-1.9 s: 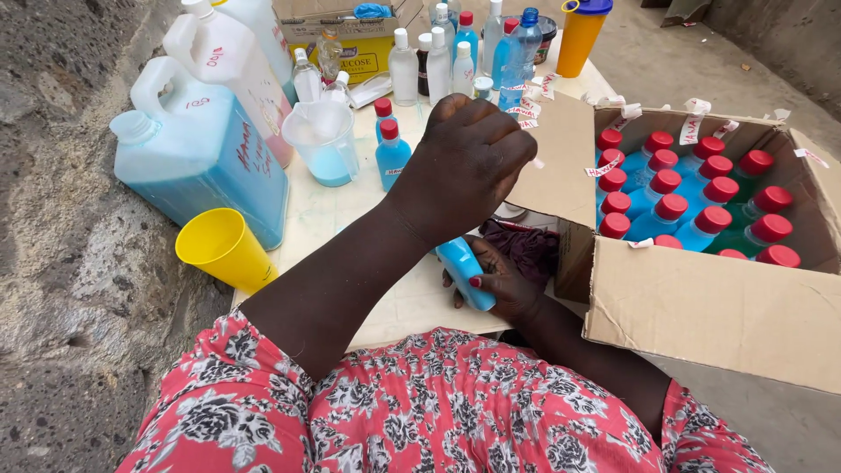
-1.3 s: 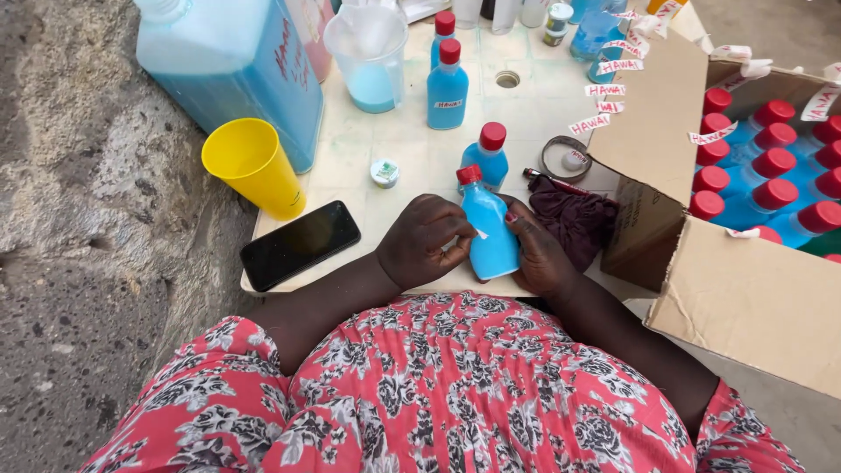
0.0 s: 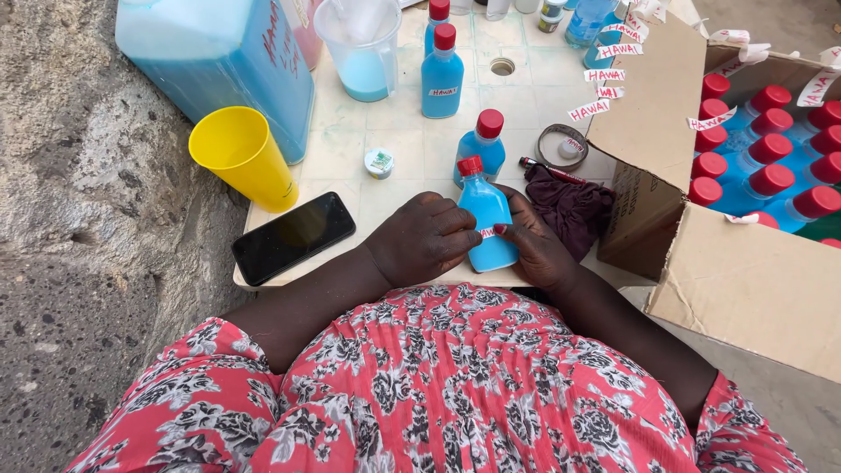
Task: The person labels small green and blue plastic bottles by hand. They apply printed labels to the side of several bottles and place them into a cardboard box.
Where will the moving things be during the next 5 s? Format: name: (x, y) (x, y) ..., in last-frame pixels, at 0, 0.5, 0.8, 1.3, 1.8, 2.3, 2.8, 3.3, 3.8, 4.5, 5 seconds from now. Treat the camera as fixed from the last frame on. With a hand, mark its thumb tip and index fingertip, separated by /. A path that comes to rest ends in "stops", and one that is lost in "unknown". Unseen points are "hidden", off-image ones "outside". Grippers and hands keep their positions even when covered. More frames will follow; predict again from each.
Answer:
small blue bottle with red cap: (486, 219) (485, 218) (485, 218) (485, 218) (483, 218) (485, 217) (485, 213) (481, 219) (479, 220) (469, 217) (468, 219)
small white label with red lettering: (488, 233) (486, 235) (488, 237) (490, 238) (494, 239) (489, 234) (492, 231) (489, 238) (488, 239) (477, 239) (473, 246)
left hand: (474, 241)/(472, 241) (475, 246)/(472, 245) (478, 248)/(476, 244) (485, 249)/(482, 247) (482, 244)/(480, 243) (475, 245)/(482, 242) (470, 243)/(484, 241) (460, 241)/(482, 243) (462, 240)/(460, 213) (473, 236)/(460, 182) (473, 244)/(461, 177)
right hand: (498, 223)/(484, 191) (496, 228)/(483, 191) (494, 234)/(483, 194) (496, 238)/(482, 198) (494, 239)/(482, 207) (497, 225)/(484, 189) (500, 224)/(486, 185) (494, 234)/(479, 190) (493, 230)/(478, 185) (487, 234)/(486, 208) (479, 239)/(481, 205)

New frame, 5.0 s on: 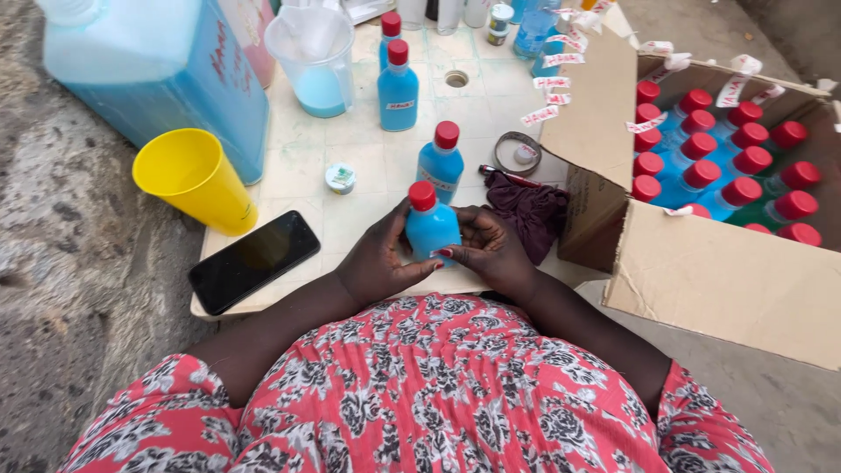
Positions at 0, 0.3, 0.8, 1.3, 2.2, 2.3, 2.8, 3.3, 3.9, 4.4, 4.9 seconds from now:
small blue bottle with red cap: (432, 229) (432, 231) (464, 235) (455, 230) (436, 266) (434, 257) (434, 234) (441, 231) (446, 243) (448, 245) (439, 260)
dark maroon cloth: (528, 212) (528, 212) (528, 212) (528, 212) (528, 212) (528, 212) (528, 212) (501, 220) (489, 202) (477, 210) (477, 210)
left hand: (439, 253)/(422, 188) (430, 254)/(424, 196) (412, 226)/(412, 192) (441, 214)/(409, 212) (452, 242)/(433, 225) (445, 238)/(437, 205) (433, 249)/(434, 221) (441, 249)/(438, 212) (444, 262)/(447, 220) (443, 260)/(447, 210) (440, 281)/(442, 216)
right hand: (445, 248)/(444, 214) (440, 252)/(442, 208) (456, 265)/(468, 219) (447, 244)/(458, 209) (441, 286)/(438, 255) (444, 274)/(440, 244) (471, 238)/(479, 194) (501, 223)/(496, 216) (488, 254)/(482, 213) (493, 214)/(484, 216) (446, 268)/(454, 242)

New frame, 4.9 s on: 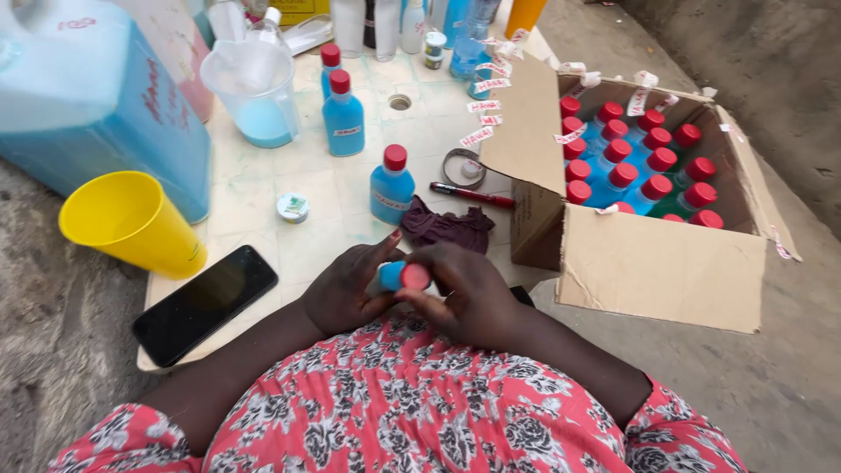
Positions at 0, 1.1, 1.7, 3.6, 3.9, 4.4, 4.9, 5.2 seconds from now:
small blue bottle with red cap: (398, 276) (399, 272) (390, 264) (584, 206) (404, 267) (333, 201) (259, 145) (255, 148)
left hand: (402, 297)/(397, 233) (403, 289)/(400, 255) (402, 289)/(392, 230) (394, 276)/(381, 221) (404, 291)/(395, 229) (349, 220)/(325, 184) (272, 163)/(246, 141) (267, 163)/(236, 141)
right hand: (405, 283)/(411, 257) (412, 245)/(442, 264) (396, 269)/(399, 228) (551, 267)/(551, 207) (415, 275)/(407, 232) (419, 261)/(425, 221) (428, 246)/(434, 224) (430, 243)/(435, 233)

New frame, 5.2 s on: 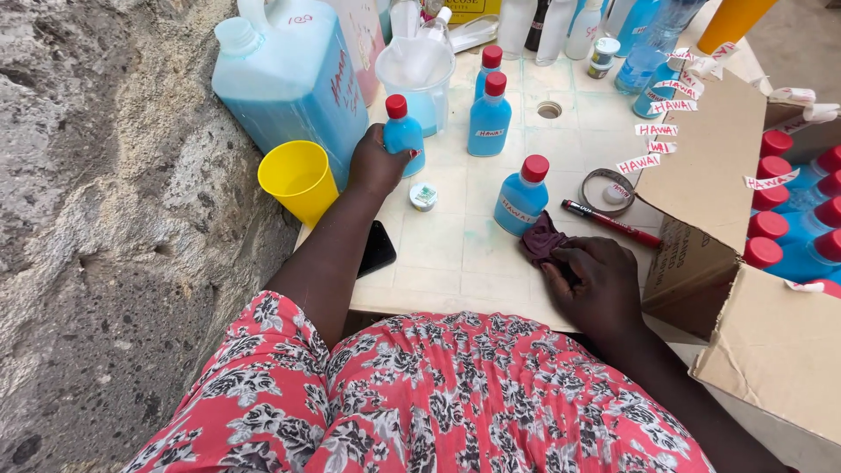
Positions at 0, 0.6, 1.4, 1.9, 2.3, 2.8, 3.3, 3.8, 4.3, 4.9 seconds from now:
small blue bottle with red cap: (403, 137) (447, 155) (452, 188) (480, 250) (460, 245) (410, 222) (419, 223) (440, 231) (446, 237) (451, 242)
dark maroon cloth: (545, 244) (545, 244) (545, 244) (531, 249) (516, 269) (431, 197) (447, 196) (488, 260) (502, 273) (513, 265)
left hand: (409, 152)/(390, 128) (422, 176)/(432, 141) (449, 211)/(449, 176) (479, 270)/(486, 235) (461, 264)/(456, 228) (419, 240)/(405, 210) (426, 241)/(414, 210) (444, 250)/(438, 220) (460, 263)/(452, 225) (466, 265)/(457, 228)
right hand: (547, 263)/(555, 254) (549, 262)/(559, 247) (549, 266)/(556, 248) (555, 263)/(558, 260) (576, 262)/(581, 258) (445, 228)/(434, 212) (446, 244)/(440, 228) (504, 283)/(506, 265) (521, 269)/(555, 277) (570, 223)/(560, 244)

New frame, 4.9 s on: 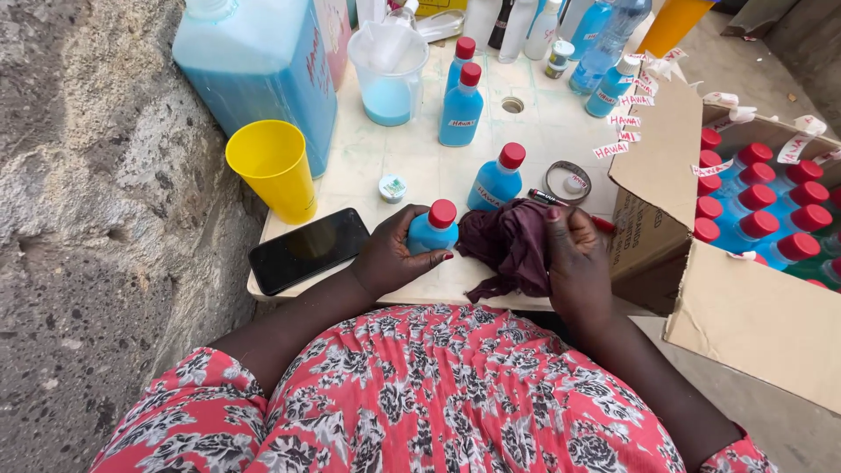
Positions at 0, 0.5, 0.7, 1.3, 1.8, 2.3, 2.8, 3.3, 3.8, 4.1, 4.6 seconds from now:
small blue bottle with red cap: (432, 231) (435, 236) (447, 238) (448, 239) (462, 243) (467, 249) (467, 254) (465, 248) (469, 255) stops
dark maroon cloth: (509, 248) (503, 261) (506, 246) (484, 253) (493, 255) (490, 258) (496, 255) (488, 259) (495, 257) (493, 258) (503, 262)
left hand: (447, 254)/(438, 217) (449, 258)/(441, 223) (460, 257)/(455, 221) (462, 260)/(463, 223) (475, 265)/(476, 227) (473, 263)/(480, 231) (476, 266)/(472, 237) (474, 261)/(472, 235) (476, 270)/(474, 241) (471, 263)/(477, 239) (477, 265)/(474, 233)
right hand: (547, 210)/(539, 231) (517, 223)/(523, 227) (519, 191)/(524, 201) (478, 246)/(484, 220) (477, 256)/(512, 233) (478, 256)/(511, 249) (476, 277)/(509, 245) (483, 241)/(514, 252) (483, 273)/(518, 254) (487, 253)/(522, 260) (538, 215)/(534, 254)

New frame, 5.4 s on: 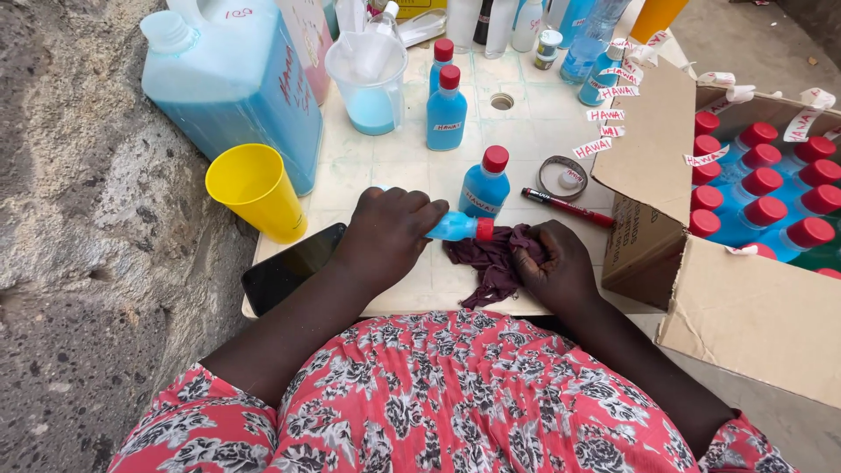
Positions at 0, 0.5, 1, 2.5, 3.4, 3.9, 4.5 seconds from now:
small blue bottle with red cap: (451, 227) (457, 232) (452, 233) (416, 192) (341, 131) (342, 142) (342, 142)
dark maroon cloth: (495, 260) (496, 264) (495, 264) (488, 258) (484, 256) (493, 260) (524, 267)
small blue bottle with red cap: (485, 185) (485, 185) (485, 185) (485, 185) (485, 185) (485, 185) (491, 231)
left hand: (430, 234)/(443, 207) (434, 225)/(448, 214) (429, 224)/(444, 218) (431, 210)/(414, 175) (369, 141)/(325, 123) (500, 205)/(443, 141) (485, 257)/(487, 207)
right hand: (534, 249)/(528, 228) (528, 252)/(524, 233) (527, 257)/(524, 240) (522, 269)/(526, 256) (521, 264)/(521, 256) (536, 261)/(517, 250) (567, 218)/(561, 226)

